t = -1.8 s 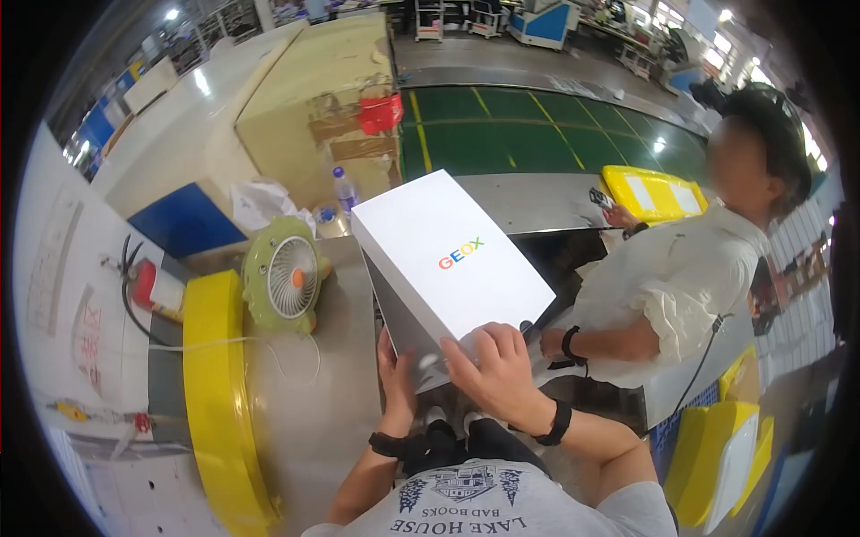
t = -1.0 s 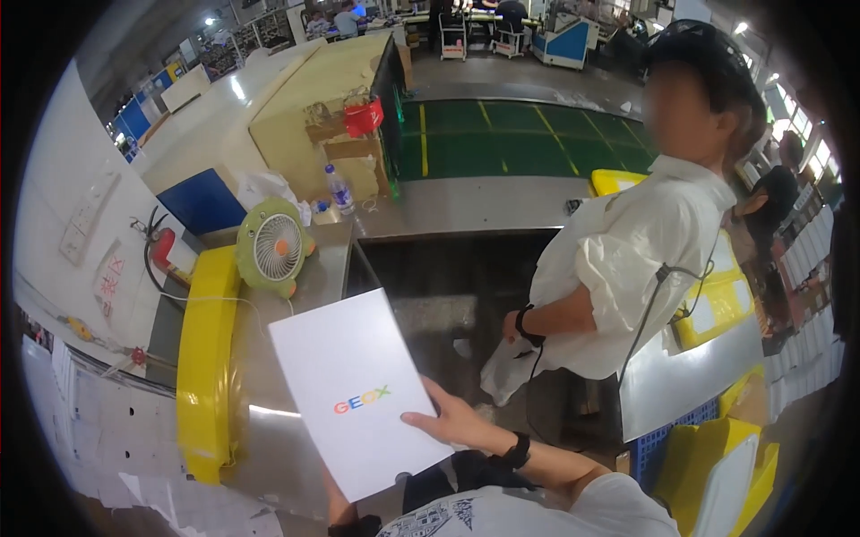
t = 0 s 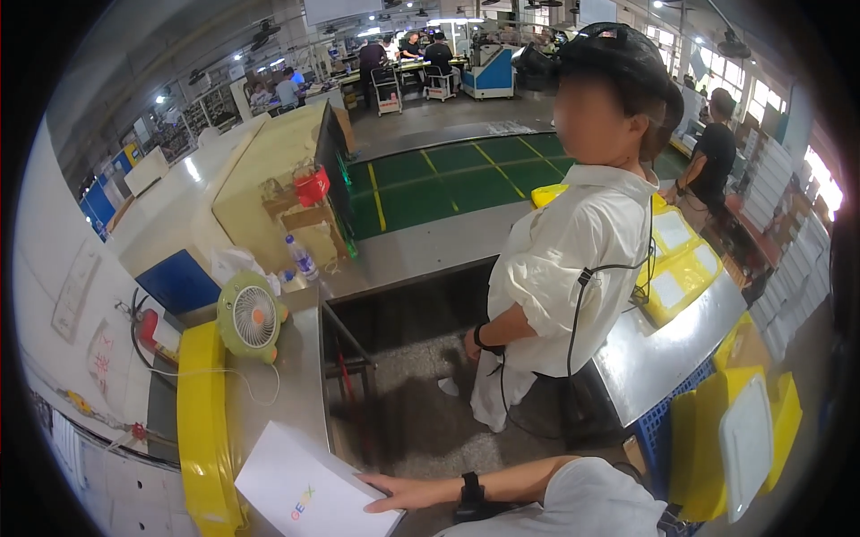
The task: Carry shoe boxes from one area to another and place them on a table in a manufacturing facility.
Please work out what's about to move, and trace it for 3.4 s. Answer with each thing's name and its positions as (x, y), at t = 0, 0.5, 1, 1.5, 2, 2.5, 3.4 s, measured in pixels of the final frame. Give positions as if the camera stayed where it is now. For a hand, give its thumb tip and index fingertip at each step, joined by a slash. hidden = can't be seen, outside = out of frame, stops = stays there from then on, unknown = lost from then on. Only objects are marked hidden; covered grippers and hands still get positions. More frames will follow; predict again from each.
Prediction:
stack of white GEOX shoe boxes: (312, 490) outside hidden hidden hidden hidden hidden
left hand: (345, 524)/(312, 502) outside unknown
right hand: (369, 508)/(355, 481) outside unknown

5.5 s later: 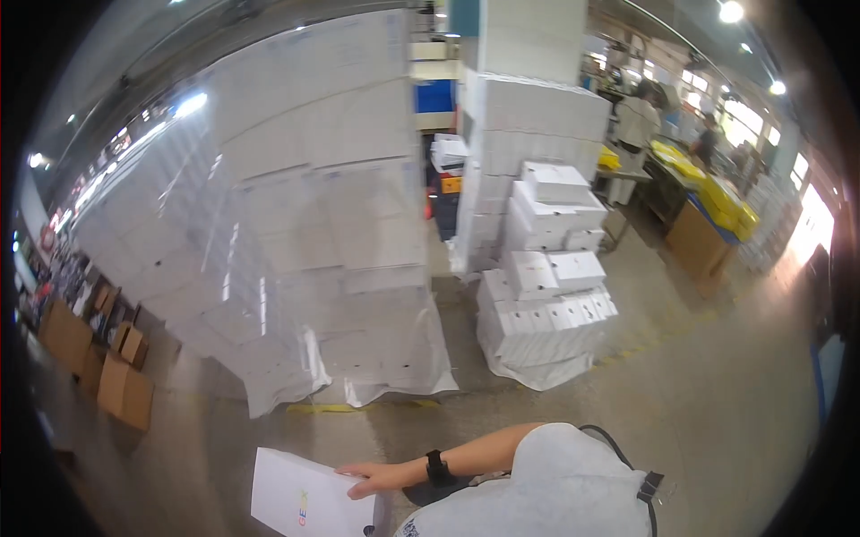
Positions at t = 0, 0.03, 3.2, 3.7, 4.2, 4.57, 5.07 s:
stack of white GEOX shoe boxes: (314, 497) (308, 500) (232, 186) (246, 164) (261, 150) (259, 153) (283, 173)
right hand: (352, 493)/(338, 474) (342, 497)/(329, 478) (229, 176)/(234, 182) (246, 155)/(251, 158) (262, 142)/(268, 147) (263, 144)/(269, 147) (288, 160)/(291, 164)

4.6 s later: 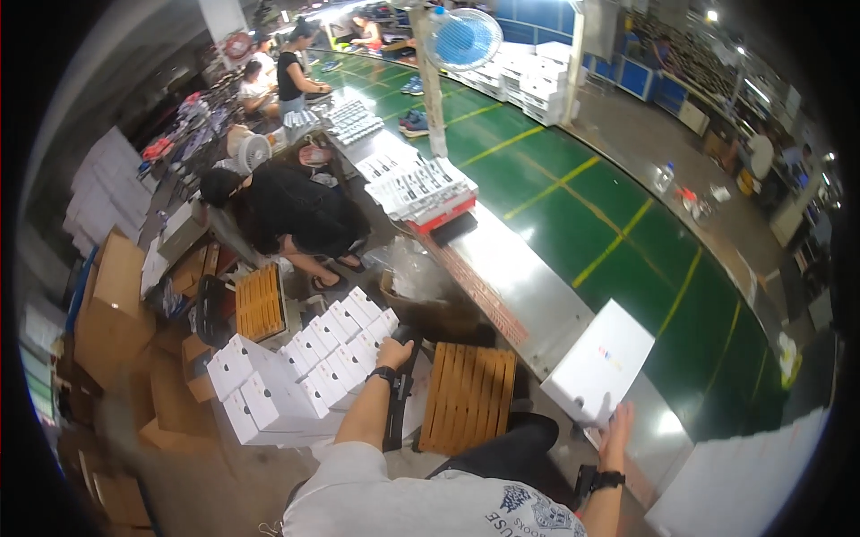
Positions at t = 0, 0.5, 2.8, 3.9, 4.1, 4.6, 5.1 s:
stack of white GEOX shoe boxes: (599, 365) (596, 392) (585, 317) (603, 383) (614, 363) (611, 393) (639, 388)
left hand: (410, 343)/(387, 342) (408, 345)/(396, 351) (408, 352)/(404, 342) (481, 337)/(495, 328) (552, 350)/(576, 338) (562, 415)/(607, 409) outside
right hand: (622, 407)/(627, 401) (627, 399)/(624, 402) (649, 325)/(657, 312) (609, 336)/(625, 315) (605, 350)/(621, 341) (538, 497)/(547, 494) outside

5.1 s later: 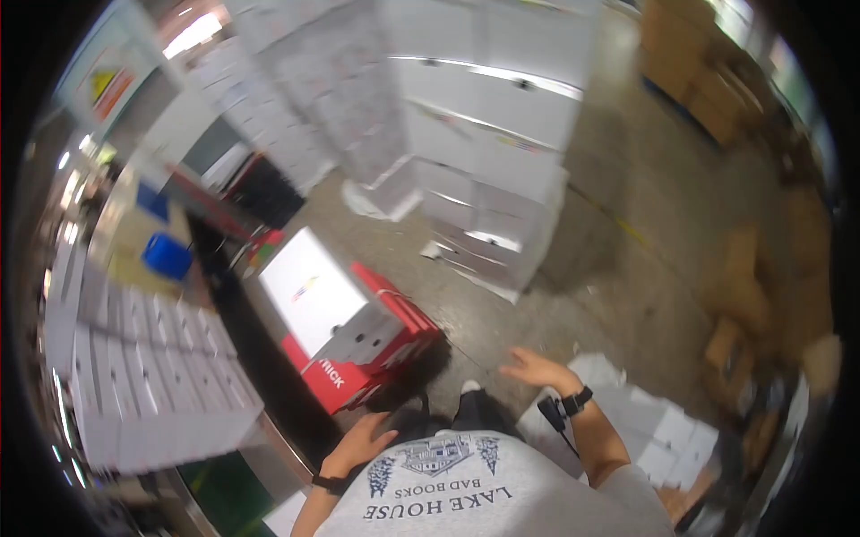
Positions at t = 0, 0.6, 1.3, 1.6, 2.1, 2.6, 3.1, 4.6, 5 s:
left hand: (392, 437)/(382, 418) (593, 325)/(594, 316) (551, 483)/(558, 489) outside outside outside/(536, 528) outside/(539, 529) outside outside
right hand: (501, 375)/(506, 357) (569, 431)/(560, 436) (418, 464)/(416, 457) (388, 501)/(387, 499) (349, 533)/(351, 532) (357, 534)/(353, 531) (352, 528)/(346, 522) outside outside

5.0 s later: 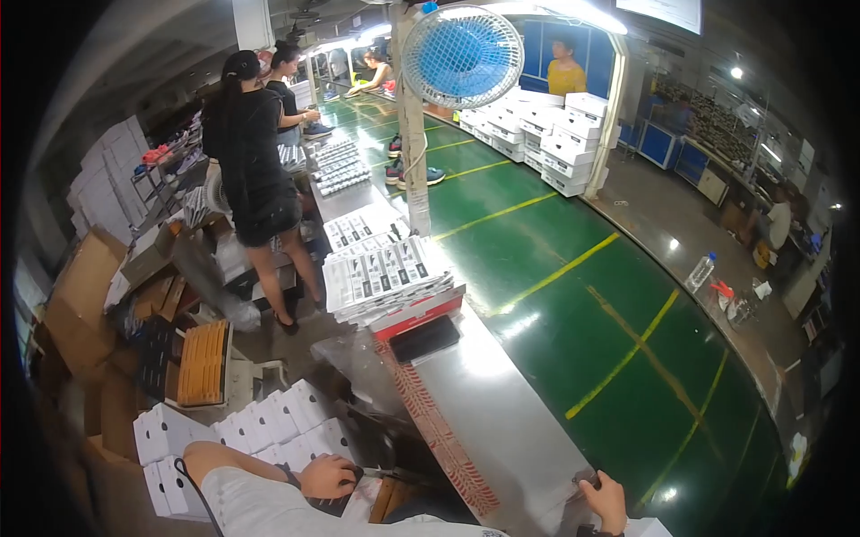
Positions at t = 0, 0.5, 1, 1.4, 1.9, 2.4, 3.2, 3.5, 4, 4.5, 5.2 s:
right hand: (582, 485)/(602, 472) (606, 453)/(598, 453) (613, 446)/(606, 449) (608, 453)/(600, 455) (623, 468)/(615, 469) (617, 467)/(610, 469) stops

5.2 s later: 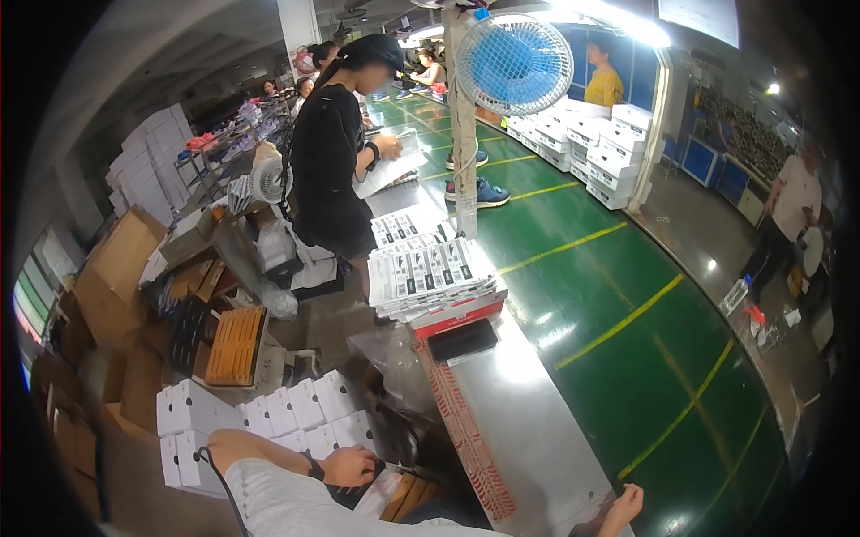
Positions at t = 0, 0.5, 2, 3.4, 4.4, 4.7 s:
right hand: (632, 485)/(626, 487) (623, 486)/(618, 488) outside outside (532, 533)/(532, 531) (543, 504)/(540, 502)

